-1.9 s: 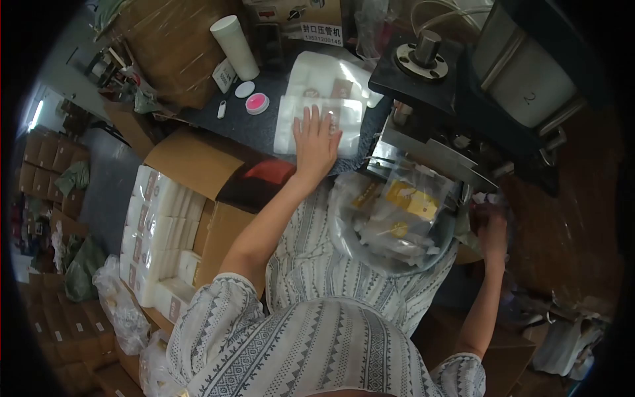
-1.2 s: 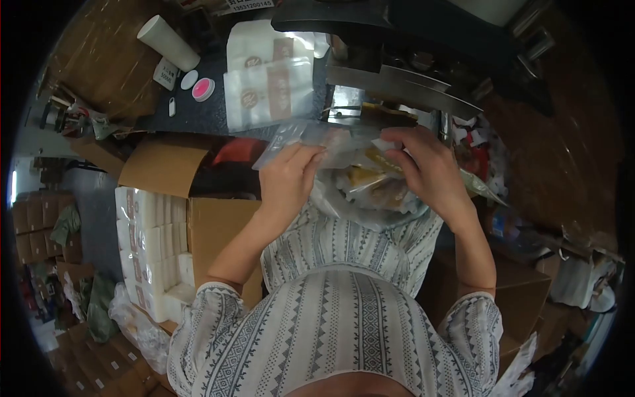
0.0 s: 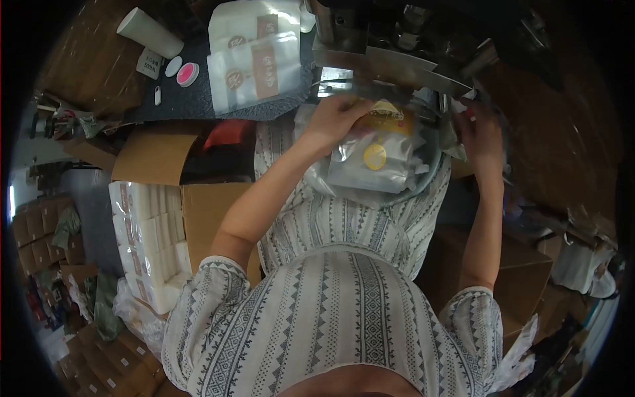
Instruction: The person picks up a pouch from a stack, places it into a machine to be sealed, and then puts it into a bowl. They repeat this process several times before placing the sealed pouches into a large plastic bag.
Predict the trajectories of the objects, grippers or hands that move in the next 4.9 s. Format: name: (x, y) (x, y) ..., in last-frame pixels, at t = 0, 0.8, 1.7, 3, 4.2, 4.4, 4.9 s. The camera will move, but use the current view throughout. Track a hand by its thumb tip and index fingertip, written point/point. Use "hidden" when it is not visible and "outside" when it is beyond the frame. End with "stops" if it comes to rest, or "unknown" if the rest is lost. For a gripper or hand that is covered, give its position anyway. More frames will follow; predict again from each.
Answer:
clear pouch with gold label: (255, 73) (327, 145) (375, 131) hidden hidden hidden hidden
clear pouch with gold label: hidden (255, 74) (254, 91) (375, 137) hidden hidden hidden
clear pouch with gold label: hidden hidden hidden (267, 86) (369, 159) (369, 160) (375, 142)
white plastic spout: (459, 105) (368, 136) hidden hidden hidden hidden hidden
white plastic spout: hidden hidden hidden hidden (406, 114) (402, 111) (392, 110)
left hand: (368, 99)/(368, 107) (327, 150)/(334, 141) (280, 117)/(271, 100) (293, 110)/(282, 87) (373, 146)/(372, 145) (369, 146)/(368, 147) (366, 102)/(370, 111)
right hand: (461, 118)/(460, 103) (380, 137)/(372, 117) (471, 126)/(471, 117) (469, 122)/(472, 107) (412, 109)/(411, 97) (406, 110)/(405, 100) (459, 114)/(460, 103)

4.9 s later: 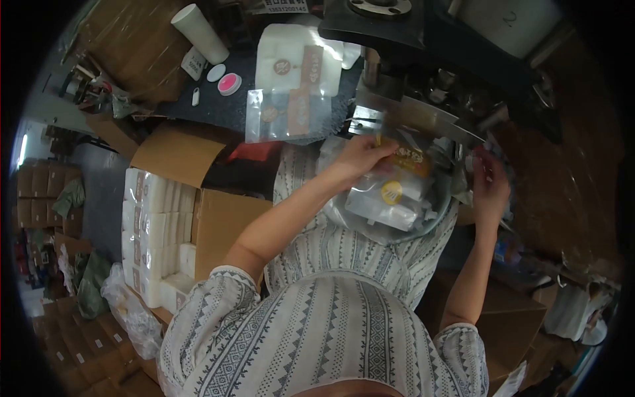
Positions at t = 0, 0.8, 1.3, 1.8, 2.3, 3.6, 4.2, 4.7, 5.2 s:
large plastic bag of pouches: (385, 203) (382, 198) (380, 194) (380, 202) (371, 202) (368, 200) (371, 203) (371, 200) (371, 198)
white plastic spout: (413, 154) (400, 151) hidden hidden hidden hidden hidden hidden hidden
left hand: (392, 143)/(394, 152) (331, 195)/(317, 176) (328, 194)/(317, 188) (299, 159)/(311, 155) (253, 183)/(267, 178) (392, 213)/(392, 182) (389, 194)/(398, 186) (381, 203)/(393, 189) (367, 195)/(380, 183)
right hand: (471, 163)/(473, 153) (402, 207)/(405, 196) (360, 210)/(374, 189) (401, 246)/(410, 247) (441, 196)/(447, 193) (391, 201)/(393, 197) (408, 201)/(410, 202) (392, 188)/(387, 186) (411, 182)/(406, 183)

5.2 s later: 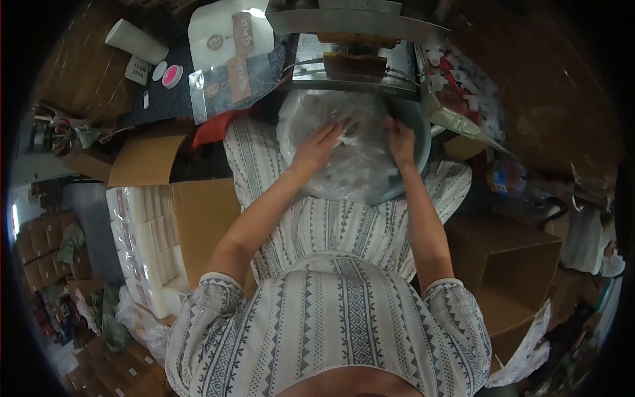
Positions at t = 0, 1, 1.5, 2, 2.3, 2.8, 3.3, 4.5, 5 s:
large plastic bag of pouches: (339, 146) (344, 145) (338, 140) (336, 141) (338, 144) (347, 149) (339, 219) outside hidden
left hand: (335, 144)/(345, 128) (344, 130)/(350, 127) (363, 134)/(363, 134) (362, 138)/(368, 131) (359, 135)/(360, 130) (365, 155)/(359, 150) (352, 193)/(337, 198) outside (215, 214)/(211, 203)
right hand: (382, 122)/(378, 124) (389, 122)/(384, 126) (365, 123)/(362, 128) (376, 116)/(363, 123) (366, 119)/(357, 131) (377, 133)/(372, 140) (421, 125)/(403, 128) (280, 216)/(271, 231) (391, 160)/(388, 151)

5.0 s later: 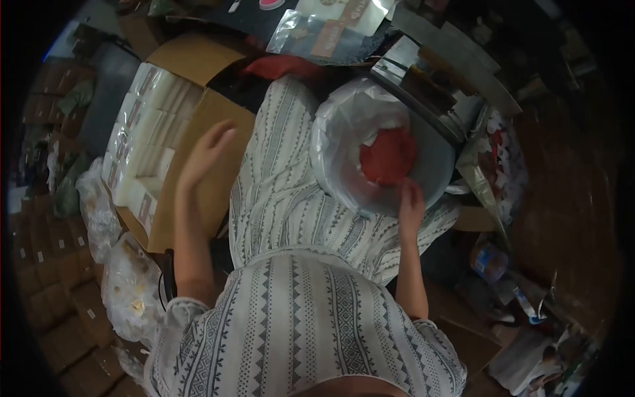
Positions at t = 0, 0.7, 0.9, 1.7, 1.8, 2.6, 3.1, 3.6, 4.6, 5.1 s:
large clear plastic liner bag: (347, 134) (347, 134) (347, 134) (324, 119) (314, 113) (339, 109) (360, 152) (364, 141) (384, 153) (380, 147)
blue-grey plastic basin: (383, 151) (389, 149) (389, 146) (383, 148) (383, 146) (382, 135) (382, 135) (382, 135) (386, 154) (382, 148)
left hand: (231, 133)/(232, 123) (329, 110)/(332, 112) (335, 119)/(335, 120) (281, 84)/(297, 88) (268, 81)/(286, 84) (328, 124)/(334, 131) (266, 87)/(269, 89) (287, 116)/(295, 118) (327, 143)/(324, 131) (331, 83)/(334, 84)
right hand: (404, 186)/(406, 178) (437, 179)/(442, 186) (439, 179)/(445, 187) (437, 182)/(442, 189) (438, 186)/(445, 192) (337, 132)/(340, 135) (477, 223)/(473, 218) (358, 159)/(363, 146) (414, 201)/(421, 200) (449, 163)/(456, 161)

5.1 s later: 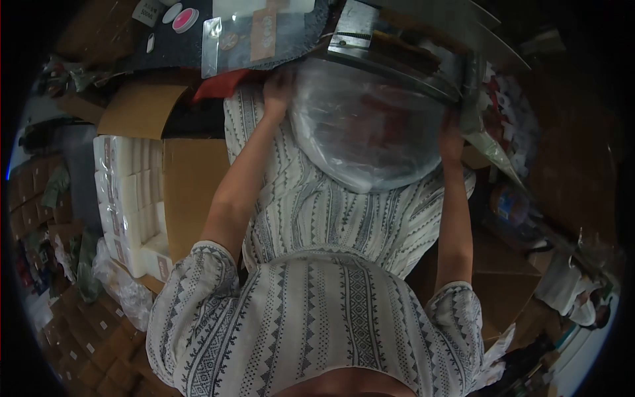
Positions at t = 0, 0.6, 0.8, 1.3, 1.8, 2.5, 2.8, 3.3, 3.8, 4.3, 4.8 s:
clear pouch with gold label: (253, 40) (253, 40) (253, 40) (253, 40) (253, 40) (256, 55) (288, 87) (361, 128) (382, 105) (384, 108) hidden
clear pouch with gold label: hidden hidden hidden hidden hidden hidden hidden hidden hidden (253, 19) (258, 40)
large clear plastic liner bag: (367, 127) (365, 128) (359, 126) (366, 124) (363, 118) (376, 139) stops
white plastic spout: hidden hidden hidden hidden hidden hidden (480, 101) (412, 76) hidden hidden hidden
left hand: (288, 76)/(292, 74) (279, 47)/(267, 33) (275, 36)/(261, 24) (298, 51)/(288, 38) (302, 106)/(303, 83) (267, 72)/(270, 47) (297, 93)/(300, 86) (375, 110)/(371, 110) (361, 42)/(361, 61) (296, 6)/outside (265, 80)/(267, 64)
right hand: (444, 116)/(450, 111) (442, 82)/(434, 72) (441, 103)/(431, 91) (353, 130)/(352, 111) (370, 166)/(365, 154) (487, 118)/(493, 107) (486, 110)/(488, 86) (422, 95)/(421, 77) (503, 116)/(513, 104) (492, 121)/(495, 116) (503, 111)/(507, 107)

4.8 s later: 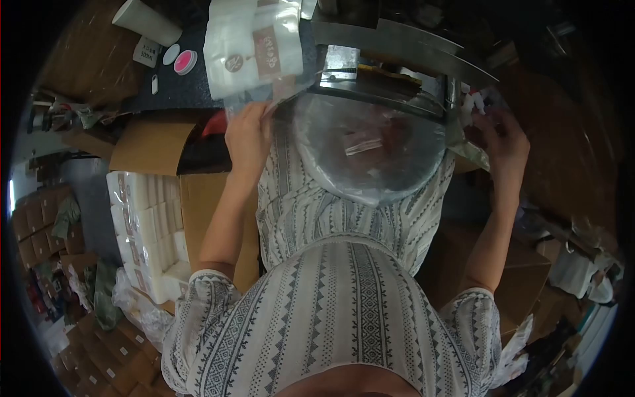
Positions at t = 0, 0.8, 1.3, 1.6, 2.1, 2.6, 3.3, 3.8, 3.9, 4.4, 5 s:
clear pouch with gold label: (263, 89) (379, 133) (377, 136) (377, 136) hidden hidden hidden hidden hidden hidden hidden
clear pouch with gold label: hidden (253, 61) (259, 87) (300, 127) (378, 134) (379, 131) hidden hidden hidden hidden hidden
clear pouch with gold label: hidden hidden hidden (255, 60) (255, 60) (266, 98) (380, 134) (381, 128) (381, 128) hidden hidden
clear pouch with gold label: hidden hidden hidden hidden hidden hidden (258, 61) (264, 77) (285, 113) (376, 141) (378, 127)
clear pouch with gold label: hidden hidden hidden hidden hidden hidden hidden hidden (259, 60) (259, 60) (264, 77)
white plastic spout: hidden hidden hidden hidden hidden hidden hidden (473, 112) (429, 111) (397, 77) hidden
left hand: (271, 118)/(270, 103) (377, 96)/(380, 105) (272, 115)/(267, 101) (302, 135)/(302, 128) (369, 93)/(373, 100) (268, 117)/(271, 108) (377, 92)/(377, 100) (269, 114)/(267, 103) (278, 125)/(280, 114) (379, 122)/(375, 124) (274, 114)/(268, 99)
right hand: (484, 119)/(488, 114) (462, 117)/(460, 106) (460, 122)/(461, 108) (375, 122)/(367, 100) (467, 104)/(470, 92) (449, 123)/(449, 107) (463, 114)/(466, 101) (477, 117)/(477, 107) (435, 119)/(436, 104) (437, 113)/(437, 94) (469, 114)/(472, 107)

